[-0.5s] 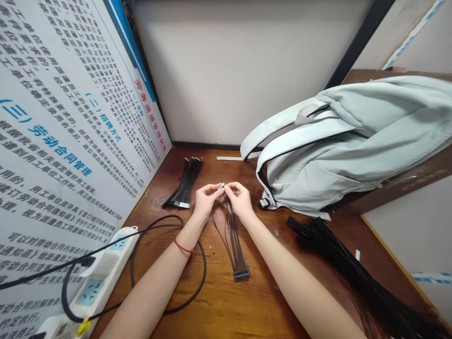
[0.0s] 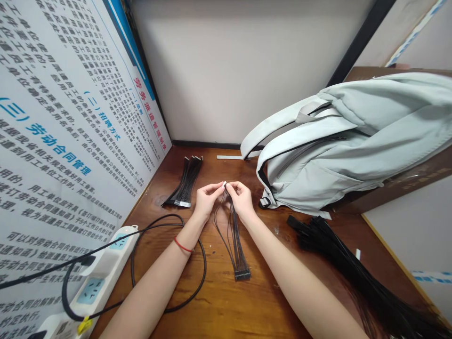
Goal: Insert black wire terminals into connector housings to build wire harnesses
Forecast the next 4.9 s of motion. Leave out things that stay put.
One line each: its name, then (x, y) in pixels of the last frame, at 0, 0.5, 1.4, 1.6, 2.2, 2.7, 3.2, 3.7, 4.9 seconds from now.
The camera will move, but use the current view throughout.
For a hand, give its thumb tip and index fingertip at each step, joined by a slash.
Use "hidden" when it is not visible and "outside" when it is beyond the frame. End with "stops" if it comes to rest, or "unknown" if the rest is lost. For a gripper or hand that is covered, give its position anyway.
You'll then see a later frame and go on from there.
black wire harness with connector housings: (234, 232) (235, 233) (235, 232) (235, 232) (235, 232) (231, 226) stops
left hand: (227, 188)/(225, 183) (227, 188)/(224, 183) (225, 187)/(224, 183) (225, 188)/(225, 184) (226, 188)/(223, 182) (220, 183)/(217, 178) (220, 183)/(217, 182) (219, 183)/(217, 182) (216, 179)/(216, 179)
right hand: (226, 184)/(226, 186) (225, 186)/(225, 187) (224, 186)/(226, 188) (225, 186)/(226, 189) (226, 186)/(225, 187) (220, 189)/(220, 191) (219, 190)/(218, 191) (218, 192)/(216, 194) (217, 193)/(215, 198)

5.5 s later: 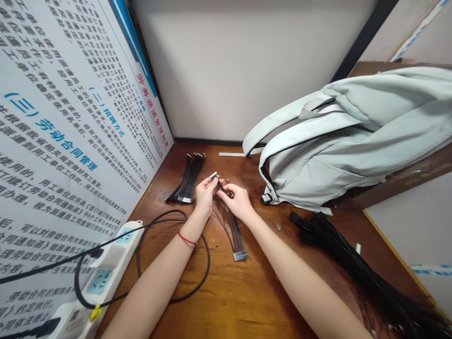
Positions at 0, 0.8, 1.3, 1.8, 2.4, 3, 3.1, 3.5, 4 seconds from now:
left hand: (220, 177)/(218, 177) (217, 178)/(215, 176) (217, 177)/(215, 176) (212, 174)/(212, 175) (212, 174)/(216, 177) (213, 173)/(215, 180) (213, 173)/(215, 180) stops
right hand: (219, 192)/(219, 195) (246, 245)/(242, 245) (243, 244)/(244, 256) (245, 241)/(246, 251) (254, 237)/(253, 245) (234, 215)/(237, 223) (231, 207)/(233, 214) (236, 186)/(235, 184) (217, 184)/(216, 185)

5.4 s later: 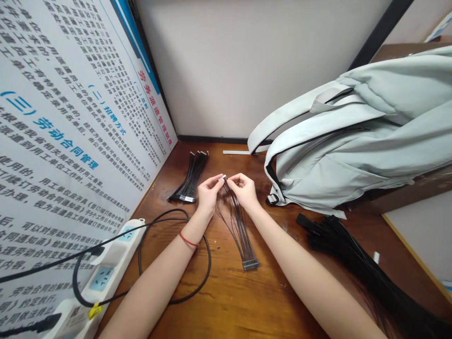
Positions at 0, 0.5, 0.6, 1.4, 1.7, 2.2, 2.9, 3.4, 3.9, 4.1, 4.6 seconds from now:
right hand: (227, 180)/(229, 182) (227, 181)/(230, 183) (228, 180)/(230, 183) (227, 180)/(229, 181) (228, 179)/(230, 181) (227, 180)/(229, 182) (226, 180)/(228, 182) (243, 195)/(242, 198) (234, 194)/(233, 194) (231, 191)/(233, 193) (230, 183)/(229, 181)

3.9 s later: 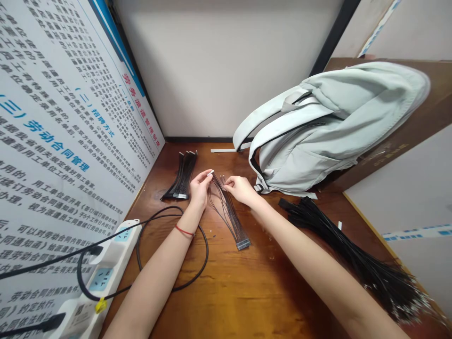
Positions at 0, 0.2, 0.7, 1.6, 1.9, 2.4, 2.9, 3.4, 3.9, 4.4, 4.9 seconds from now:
right hand: (224, 187)/(224, 187) (222, 184)/(223, 187) (220, 177)/(219, 175) (218, 174)/(218, 176) (217, 174)/(218, 177) (218, 174)/(218, 176) (218, 175)/(219, 177) (225, 175)/(227, 178) (229, 174)/(230, 175) (224, 174)/(225, 175) (221, 176)/(222, 178)

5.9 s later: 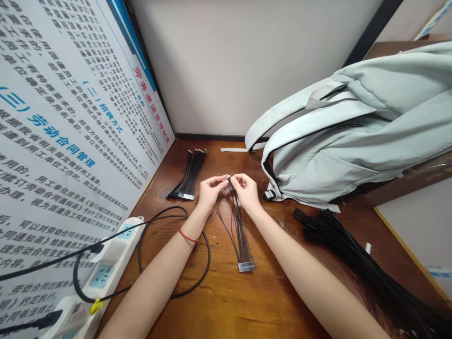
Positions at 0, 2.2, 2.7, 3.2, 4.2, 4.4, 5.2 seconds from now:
black wire harness with connector housings: (237, 224) (216, 244) (218, 251) (225, 247) (240, 204) (244, 209) (240, 213)
left hand: (231, 182)/(227, 176) (239, 193)/(247, 198) unknown
right hand: (230, 178)/(231, 180) (211, 181)/(212, 181) (211, 185)/(212, 186) (231, 188)/(233, 186) (296, 202)/(294, 203) (294, 208)/(292, 210) (285, 209)/(284, 212)

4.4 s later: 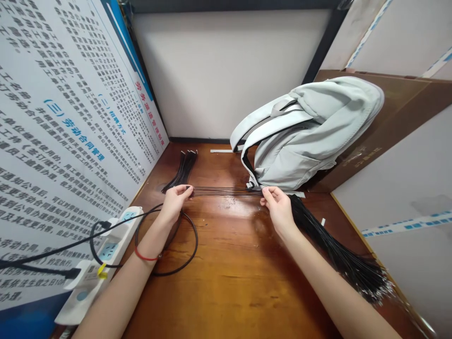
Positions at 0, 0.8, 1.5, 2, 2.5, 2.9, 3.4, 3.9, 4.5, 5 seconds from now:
black wire harness with connector housings: (226, 191) (224, 196) (218, 193) (209, 176) (192, 167) (192, 167) (188, 165) (185, 166) hidden hidden
left hand: (198, 187)/(194, 190) (194, 191)/(193, 193) (190, 191)/(188, 190) (178, 183)/(174, 184) (192, 178)/(189, 180) (187, 185)/(187, 178) (186, 183)/(188, 177) (184, 182)/(186, 160) (268, 267)/(265, 273) unknown
right hand: (262, 187)/(263, 192) (257, 190)/(259, 195) (256, 192)/(255, 189) (229, 184)/(233, 179) (222, 192)/(224, 185) (221, 192)/(222, 188) (220, 193)/(220, 190) (219, 195)/(219, 193) (208, 307)/(192, 318) (215, 331)/(203, 334)

